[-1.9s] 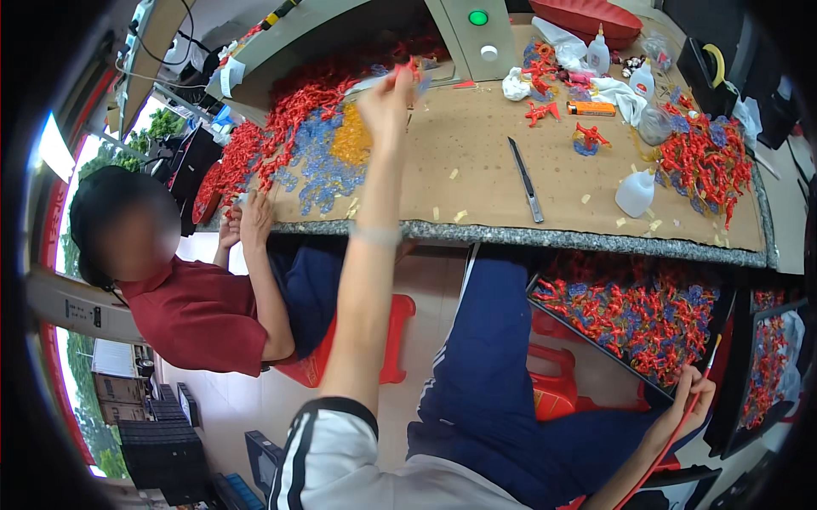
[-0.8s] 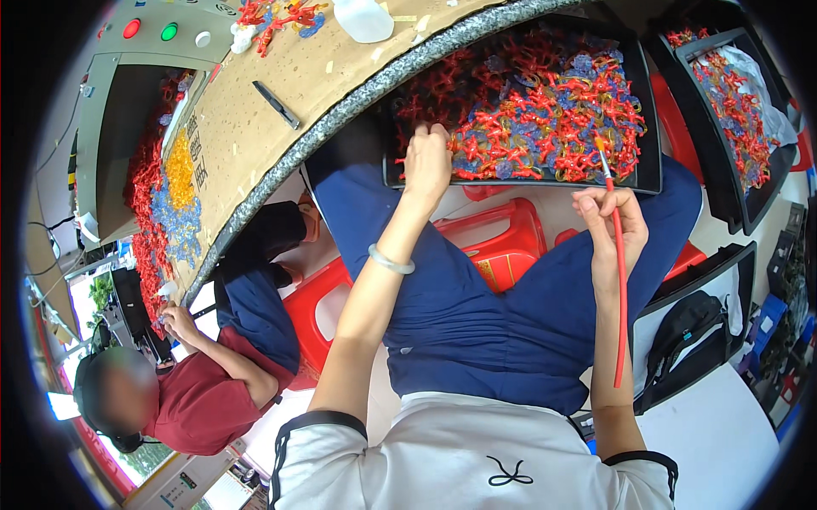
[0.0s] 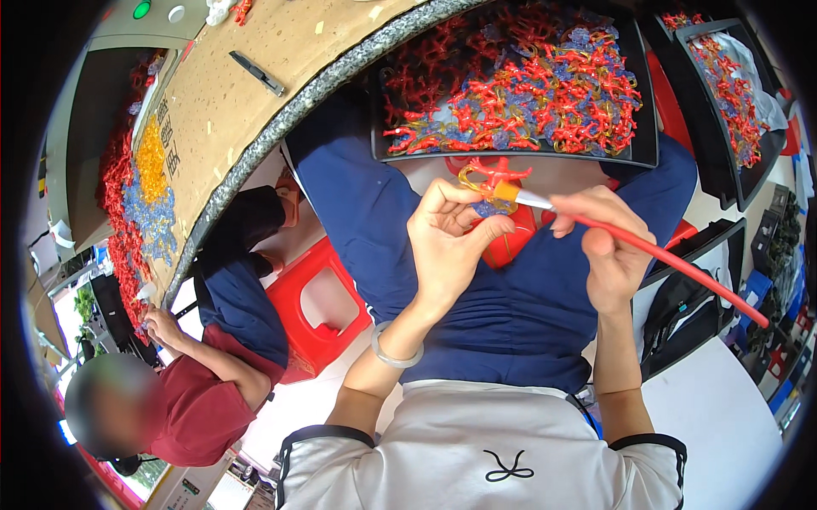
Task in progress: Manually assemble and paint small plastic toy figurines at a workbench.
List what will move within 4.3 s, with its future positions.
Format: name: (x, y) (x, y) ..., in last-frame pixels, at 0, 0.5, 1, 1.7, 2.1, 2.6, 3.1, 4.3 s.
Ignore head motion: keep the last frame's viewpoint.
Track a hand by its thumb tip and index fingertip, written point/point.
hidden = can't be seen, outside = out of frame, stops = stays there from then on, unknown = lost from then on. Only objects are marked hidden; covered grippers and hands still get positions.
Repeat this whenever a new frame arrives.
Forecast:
red-handled paintbrush: (634, 242) (650, 271) (660, 266) (665, 251) (647, 207) (614, 232) (611, 228) (629, 216)
red figurine with yellow ring and blue base: (493, 186) (495, 203) (509, 211) stops
left hand: (509, 220)/(478, 201) (512, 237)/(476, 216) (519, 241)/(490, 217) (523, 244)/(495, 215) (525, 244)/(497, 217) (508, 217)/(519, 205) (490, 204)/(533, 219) (521, 236)/(503, 190)
right hand: (595, 227)/(565, 194) (556, 259)/(557, 236) (566, 271)/(566, 244) (574, 266)/(574, 241) (592, 184)/(581, 170) (529, 197)/(555, 199) (533, 193)/(569, 206) (575, 163)/(563, 142)

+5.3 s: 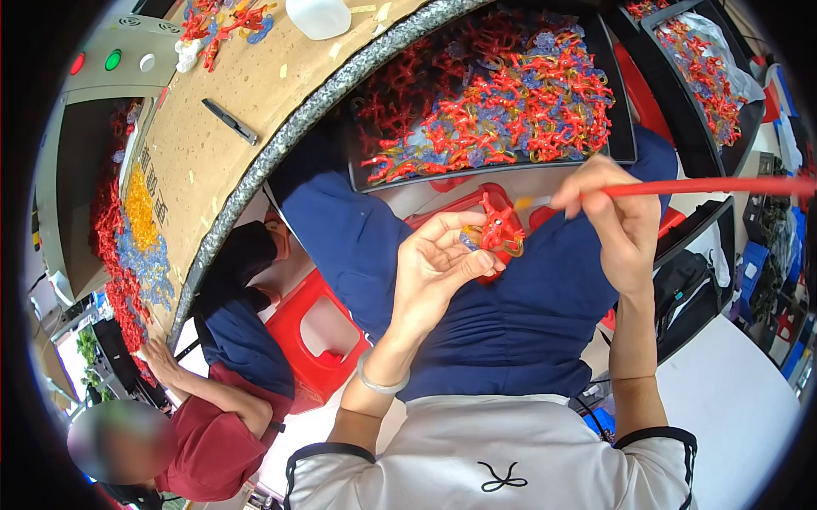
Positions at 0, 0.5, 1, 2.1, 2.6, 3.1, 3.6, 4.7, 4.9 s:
red-handled paintbrush: (657, 187) (648, 238) (597, 244) (599, 230) (597, 243) (598, 254) (597, 252) (601, 253) (607, 243)
left hand: (493, 259)/(485, 220) (499, 249)/(474, 211) (486, 245)/(472, 211) (485, 244)/(479, 223) (464, 217)/(498, 223) (473, 221)/(486, 226) (462, 215)/(477, 224) (495, 242)/(468, 198) (494, 244)/(463, 198)
right hand: (566, 200)/(561, 203) (540, 229)/(539, 222) (511, 210)/(526, 200) (505, 203)/(546, 195) (504, 209)/(543, 200) (502, 212)/(543, 206) (506, 206)/(547, 200) stops

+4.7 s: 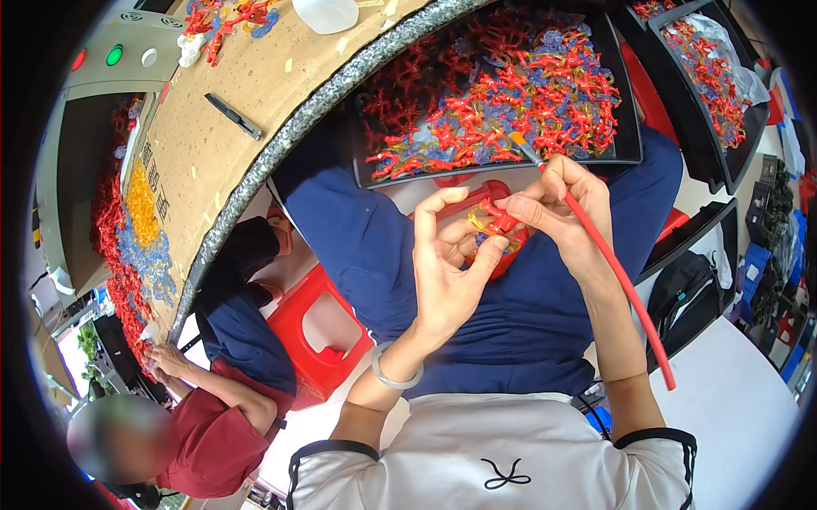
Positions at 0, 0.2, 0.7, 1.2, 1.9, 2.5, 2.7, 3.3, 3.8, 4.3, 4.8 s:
red-handled paintbrush: (606, 252) (613, 243) (651, 163) (548, 106) (527, 119) stops
white glue bottle: (325, 11) (325, 11) (325, 11) (325, 11) outside (564, 222) (566, 233) (554, 229) stops
red figurine with yellow ring and blue base: (495, 224) (502, 230) (486, 220) (450, 207) (357, 186) (466, 186) (475, 189) (473, 188) (471, 189) (469, 189) (464, 189)
left hand: (501, 240)/(476, 195) (501, 242)/(470, 196) (478, 226)/(480, 199) (450, 222)/(442, 189) (365, 200)/(345, 167) (468, 201)/(458, 158) (478, 205)/(473, 162) (477, 205)/(472, 162) (476, 205)/(470, 163) (475, 203)/(467, 160) (470, 204)/(461, 161)
right hand: (513, 199)/(559, 199) (512, 199)/(560, 197) (571, 146)/(553, 140) (593, 115)/(601, 114) (326, 28)/outside (539, 238)/(572, 191) (543, 245)/(574, 202) (534, 239)/(560, 199) stops

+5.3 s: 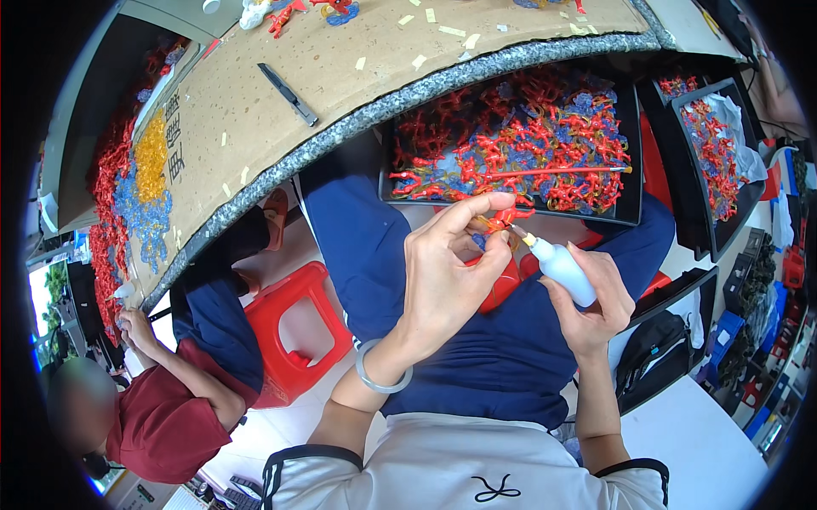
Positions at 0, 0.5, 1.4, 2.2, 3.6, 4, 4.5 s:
white glue bottle: (563, 272) (560, 272) (581, 265) (408, 17) stops
red figurine with yellow ring and blue base: (498, 223) (496, 224) (498, 213) (443, 229) (523, 291) stops
left hand: (498, 235)/(501, 200) (498, 239)/(501, 198) (498, 231)/(494, 187) (432, 235)/(435, 215) (518, 297)/(513, 277) (514, 292)/(510, 275) (513, 288)/(510, 278)
right hand: (546, 278)/(573, 245) (545, 278)/(573, 246) (560, 272)/(591, 237) (420, 35)/outside (533, 298)/(543, 305) (530, 294)/(540, 304) (528, 287)/(544, 301)

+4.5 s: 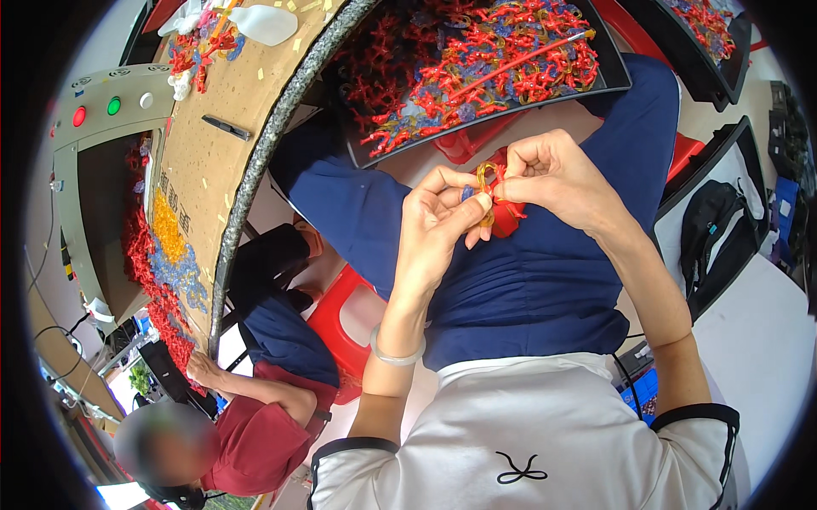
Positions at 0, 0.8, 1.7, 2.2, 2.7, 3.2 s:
left hand: (484, 194)/(480, 185) (482, 195)/(479, 187) (484, 198)/(469, 178) (484, 199)/(468, 178) (467, 193)/(464, 184) (474, 201)/(472, 189)
right hand: (501, 187)/(526, 196) (498, 185)/(521, 196) (504, 192)/(521, 193) (507, 193)/(520, 193) (502, 191)/(502, 190) (501, 158)/(492, 149)

